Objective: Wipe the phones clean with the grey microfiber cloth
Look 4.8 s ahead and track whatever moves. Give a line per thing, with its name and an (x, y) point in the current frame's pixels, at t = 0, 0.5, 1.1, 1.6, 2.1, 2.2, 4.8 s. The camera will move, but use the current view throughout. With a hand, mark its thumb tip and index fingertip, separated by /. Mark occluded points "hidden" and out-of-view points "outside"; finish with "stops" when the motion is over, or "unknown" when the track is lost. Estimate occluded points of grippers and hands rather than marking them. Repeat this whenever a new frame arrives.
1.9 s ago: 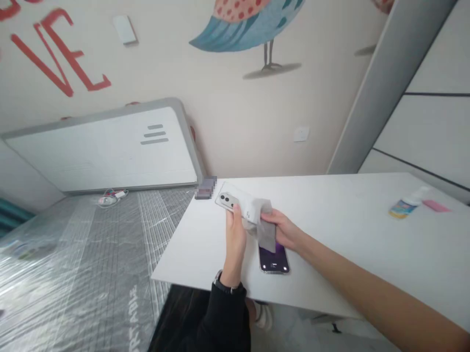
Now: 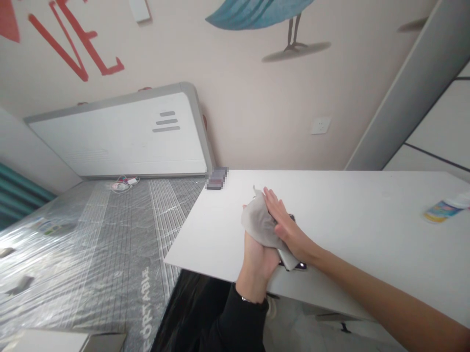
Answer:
white smartphone: (281, 246) (279, 246) (271, 243) (262, 234) (264, 236) (264, 236) hidden
grey microfiber cloth: (259, 220) (254, 214) (251, 217) (247, 213) (248, 214) (248, 215) (276, 228)
left hand: (247, 205)/(269, 192) (252, 206)/(272, 199) (243, 206)/(263, 200) (233, 208)/(247, 204) (235, 209)/(250, 206) (235, 209)/(251, 206) (279, 212)/(274, 196)
right hand: (272, 227)/(261, 192) (262, 226)/(249, 204) (270, 231)/(251, 202) (264, 219)/(263, 224) (261, 224)/(260, 226) (261, 223)/(262, 227) (276, 231)/(272, 193)

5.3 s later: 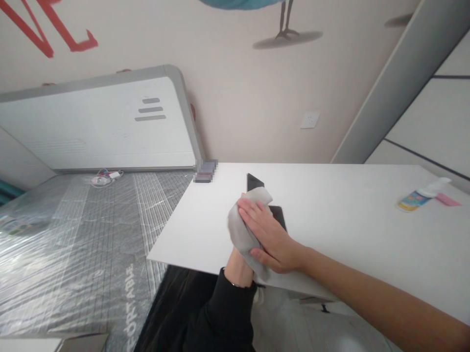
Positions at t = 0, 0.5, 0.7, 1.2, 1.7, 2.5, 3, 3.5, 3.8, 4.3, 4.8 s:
white smartphone: hidden (253, 192) (270, 235) (268, 224) (246, 220) (250, 224) (247, 241) stops
lilac smartphone: (278, 218) (278, 218) (278, 218) (278, 218) (278, 218) (278, 218) (278, 218) (282, 226) (288, 230) (260, 215) (250, 221)
grey microfiber cloth: (246, 227) (246, 229) (256, 197) (271, 196) (289, 192) (290, 191) (299, 186) (316, 188) stops
clear phone case: (279, 235) (279, 235) (279, 235) (279, 235) (279, 235) (279, 235) (279, 235) (286, 227) (291, 230) (263, 215) (251, 221)
right hand: (250, 253)/(243, 207) (250, 241)/(237, 205) (257, 213)/(250, 186) (274, 186)/(265, 182) (292, 177)/(283, 173) (297, 175)/(279, 179) (308, 168)/(289, 172) (337, 171)/(330, 165) (297, 184)/(291, 186) (270, 196)/(265, 205) (264, 215)/(255, 216)

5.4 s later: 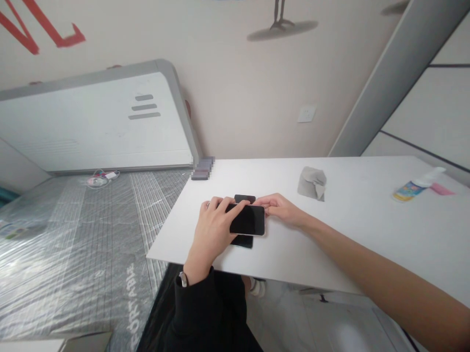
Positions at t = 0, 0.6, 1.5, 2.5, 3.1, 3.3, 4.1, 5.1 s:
lilac smartphone: (245, 219) (243, 216) (238, 207) (243, 207) (235, 206) (235, 206) (239, 206) (197, 206)
clear phone case: (245, 219) (244, 216) (238, 207) (243, 207) (238, 207) (238, 206) (250, 210) (249, 209)
left hand: (235, 224)/(246, 203) (237, 222)/(244, 198) (236, 212)/(233, 190) (236, 216)/(236, 191) (233, 216)/(229, 188) (233, 216)/(228, 188) (256, 217)/(235, 190) (176, 198)/(198, 183)
right hand: (260, 215)/(251, 215) (259, 208)/(250, 210) (251, 216)/(244, 208) (253, 214)/(253, 210) (258, 210)/(244, 209) (257, 212)/(244, 212) (263, 204)/(251, 210) (267, 195)/(266, 186)

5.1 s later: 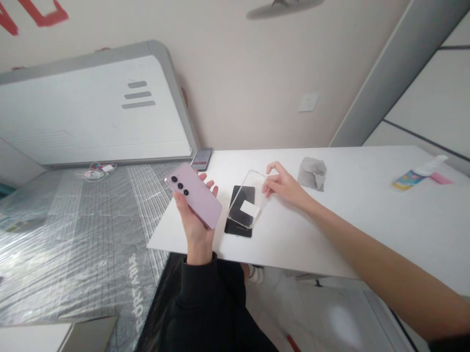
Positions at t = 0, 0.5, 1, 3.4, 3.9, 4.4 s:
lilac smartphone: (195, 196) (205, 198) (213, 200) (249, 191) (249, 193) (242, 196)
grey microfiber cloth: (312, 173) (312, 173) (312, 173) (265, 198) (262, 199) (257, 195)
clear phone case: (248, 199) (269, 200) stops
left hand: (173, 188)/(196, 174) (182, 185)/(207, 177) (194, 183)/(215, 180) (227, 183)/(240, 172) (249, 191)/(262, 182) (232, 191)/(245, 177)
right hand: (266, 186)/(265, 176) (271, 187)/(272, 187) (280, 177)/(283, 179) (255, 186)/(249, 190) (253, 186)/(247, 180) (245, 184)/(247, 176)

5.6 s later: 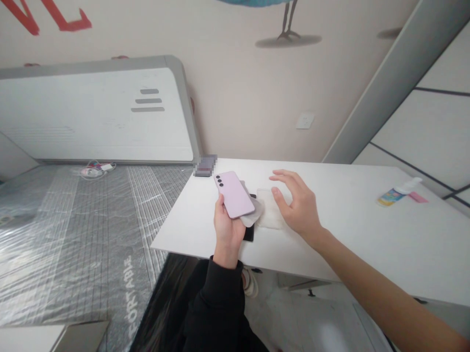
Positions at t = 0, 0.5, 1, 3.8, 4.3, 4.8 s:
lilac smartphone: (234, 195) (257, 200) (273, 190) (271, 220) hidden hidden
grey microfiber cloth: (252, 210) (249, 198) (271, 196) (267, 202) (267, 211) (268, 206)
left hand: (223, 193)/(232, 182) (242, 195)/(258, 182) (281, 208)/(283, 191) (278, 201)/(263, 181) (282, 203)/(266, 179) (284, 203)/(267, 178)
right hand: (271, 190)/(265, 183) (253, 207)/(254, 177) (280, 183)/(265, 190) (270, 192)/(248, 196) (284, 184)/(257, 179) unknown

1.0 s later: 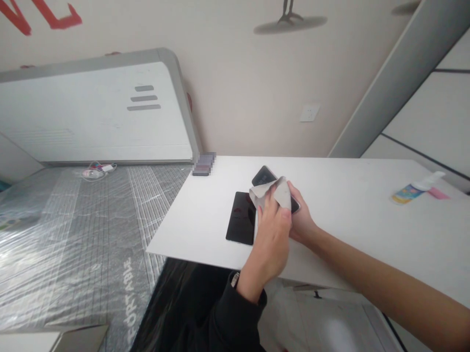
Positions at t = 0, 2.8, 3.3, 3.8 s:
lilac smartphone: (274, 190) (272, 222) hidden hidden
grey microfiber cloth: (271, 197) (267, 203) (267, 213) (269, 207)
left hand: (282, 210)/(284, 191) (279, 202)/(263, 179) (283, 204)/(266, 178) (285, 203)/(267, 177)
right hand: (281, 182)/(265, 190) (270, 192)/(247, 197) (286, 183)/(256, 178) unknown

